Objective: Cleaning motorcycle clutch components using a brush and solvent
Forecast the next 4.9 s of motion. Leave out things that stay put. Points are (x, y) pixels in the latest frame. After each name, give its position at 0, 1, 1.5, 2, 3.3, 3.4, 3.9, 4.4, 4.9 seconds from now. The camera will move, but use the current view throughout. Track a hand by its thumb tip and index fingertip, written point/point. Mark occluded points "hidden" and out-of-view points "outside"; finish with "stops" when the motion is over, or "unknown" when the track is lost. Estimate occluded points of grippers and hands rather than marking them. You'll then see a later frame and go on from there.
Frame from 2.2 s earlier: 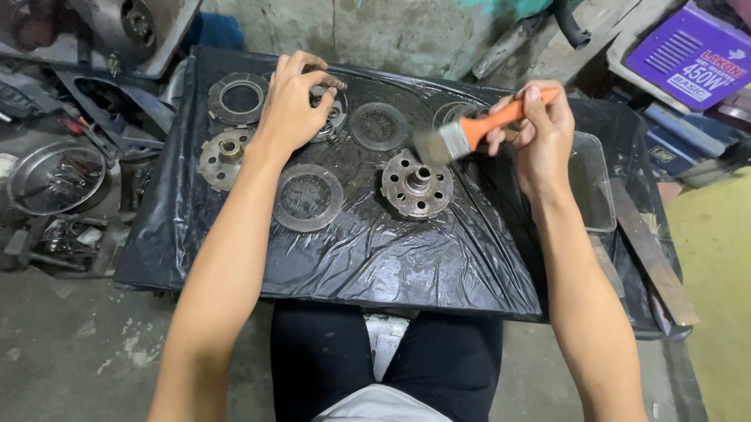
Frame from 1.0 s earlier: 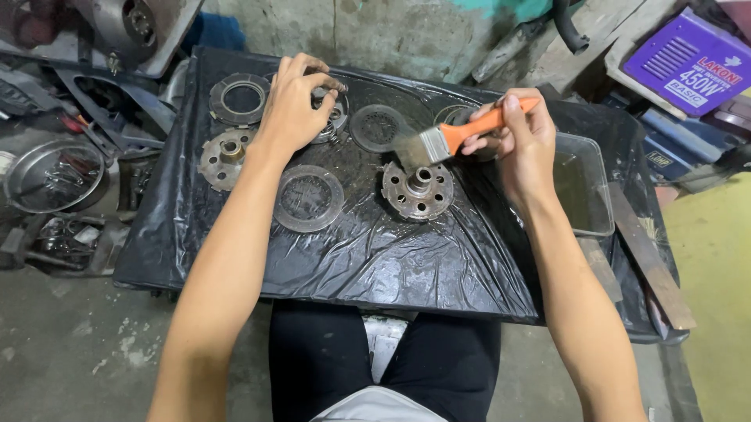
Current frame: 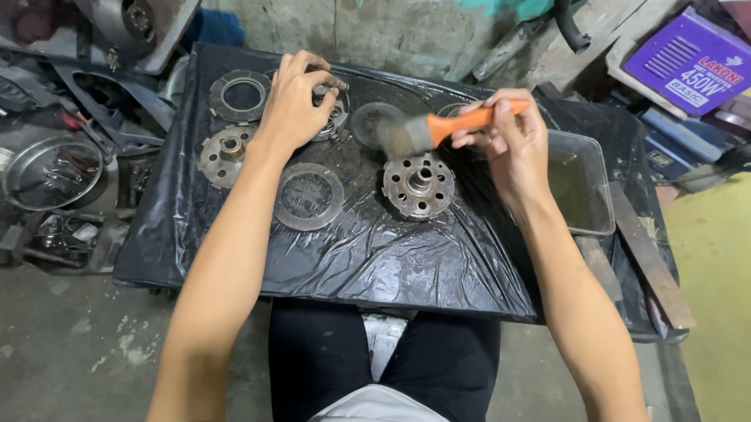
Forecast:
orange-handled paintbrush: (446, 125) (448, 130) (458, 125) (444, 130) (438, 173) (436, 171) (445, 175) (456, 167) (473, 171)
right hand: (499, 103)/(492, 105) (497, 103)/(494, 107) (510, 97)/(505, 102) (492, 106)/(488, 106) (490, 147)/(478, 153) (491, 145)/(478, 151) (500, 151)/(488, 154) (519, 140)/(501, 147) (529, 134)/(515, 144)

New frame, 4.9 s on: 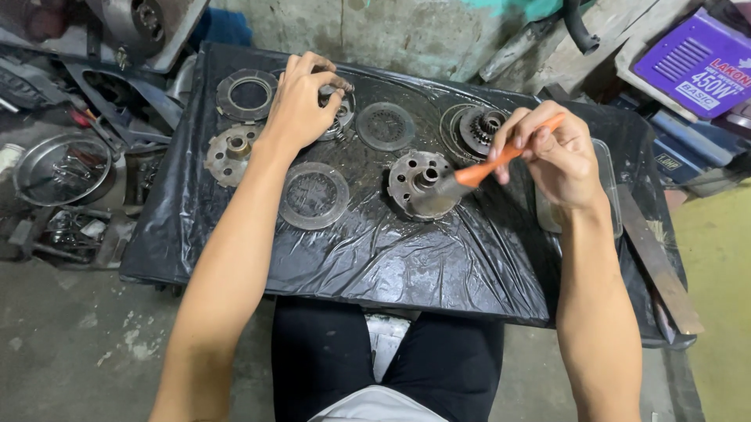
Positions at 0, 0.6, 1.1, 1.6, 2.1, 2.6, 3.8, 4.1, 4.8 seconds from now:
orange-handled paintbrush: (479, 172) (485, 164) (500, 161) (499, 140) (486, 130) (461, 138) (488, 127) (491, 137) (494, 149)
right hand: (537, 136)/(522, 145) (548, 129)/(531, 138) (559, 123)/(546, 130) (563, 103)/(551, 113) (544, 100)/(535, 106) (516, 111)/(507, 113) (557, 94)/(541, 101) (557, 92)/(543, 105) (538, 92)/(533, 111)

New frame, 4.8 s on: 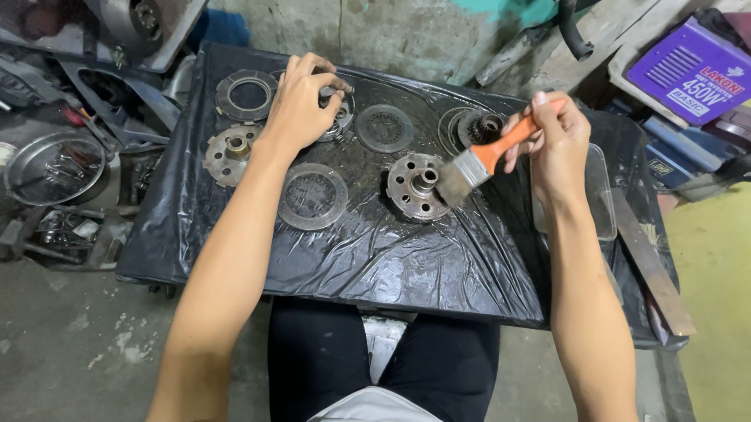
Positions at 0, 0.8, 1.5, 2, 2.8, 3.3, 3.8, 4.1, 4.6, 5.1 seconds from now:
orange-handled paintbrush: (492, 151) (497, 207) (493, 216) (489, 216) (495, 221) (494, 217) (494, 217) (500, 211) (497, 214) (491, 217)
left hand: (340, 96)/(342, 92) (335, 93)/(339, 92) (341, 99)/(344, 95) (342, 101)/(348, 100) (350, 103)/(357, 99) (352, 102)/(360, 102) (355, 103)/(358, 100) (356, 100)/(358, 97) (349, 104)/(355, 102) (342, 102)/(352, 100)
right hand: (536, 96)/(531, 115) (547, 220)/(547, 211) (533, 249)/(536, 246) (527, 239)/(526, 234) (534, 246)/(535, 242) stops

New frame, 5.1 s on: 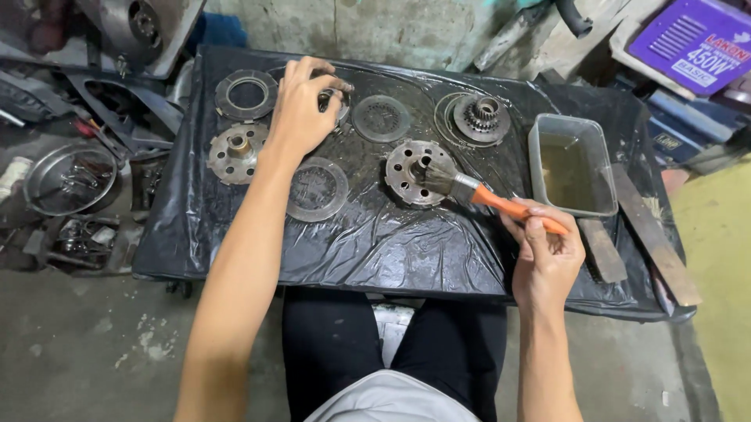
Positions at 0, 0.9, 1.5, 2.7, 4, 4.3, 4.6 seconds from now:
orange-handled paintbrush: (488, 198) (496, 195) (482, 205) (492, 203) (494, 194) (492, 199) (504, 193)
left hand: (337, 94)/(346, 91) (344, 93)/(351, 90) (348, 95)/(355, 93) (350, 97)/(356, 95) stops

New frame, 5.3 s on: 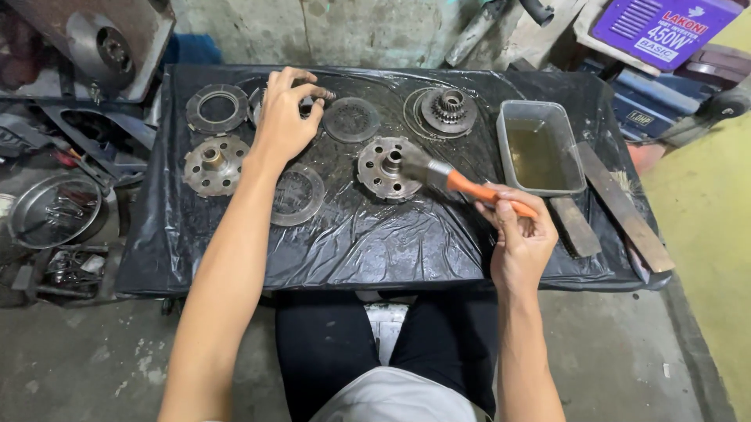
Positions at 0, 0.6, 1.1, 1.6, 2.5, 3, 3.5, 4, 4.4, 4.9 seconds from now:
orange-handled paintbrush: (464, 185) (465, 180) (467, 131) (447, 112) (448, 110) (446, 108) (442, 109) (445, 104) (444, 112) (450, 105)
left hand: (320, 101)/(326, 99) (320, 102)/(327, 99) (322, 103)/(324, 100) (320, 104)/(326, 100) (320, 100)/(326, 96) (320, 100)/(327, 99) (337, 117)/(334, 116) (345, 122)/(344, 121) (349, 118)/(347, 119) (350, 115)/(344, 118)
right hand: (501, 202)/(502, 198) (502, 200)/(501, 195) (506, 93)/(502, 94) (466, 65)/(462, 67) (479, 66)/(480, 69) (479, 67)/(479, 68) (479, 65)/(473, 66) (481, 63)/(475, 62) (475, 69)/(472, 70) (485, 64)/(482, 67)

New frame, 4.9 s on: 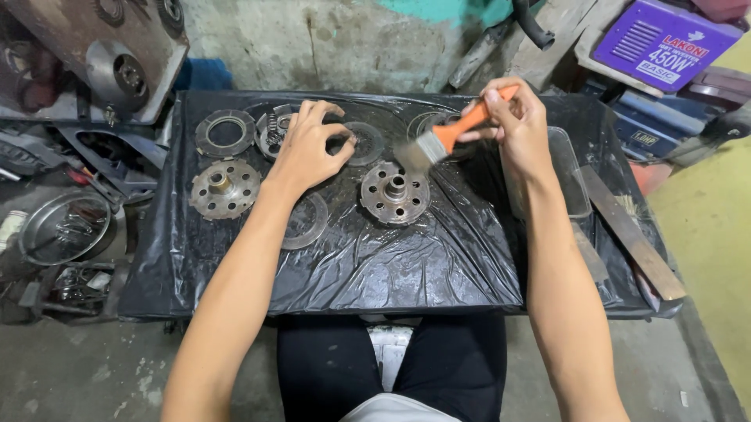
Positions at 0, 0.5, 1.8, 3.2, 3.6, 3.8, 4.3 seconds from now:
left hand: (354, 141)/(348, 143) (407, 234)/(396, 147) (413, 198)/(388, 137) (374, 141)/(378, 168) (370, 141)/(368, 165) (369, 142)/(371, 166) (387, 162)/(396, 178)

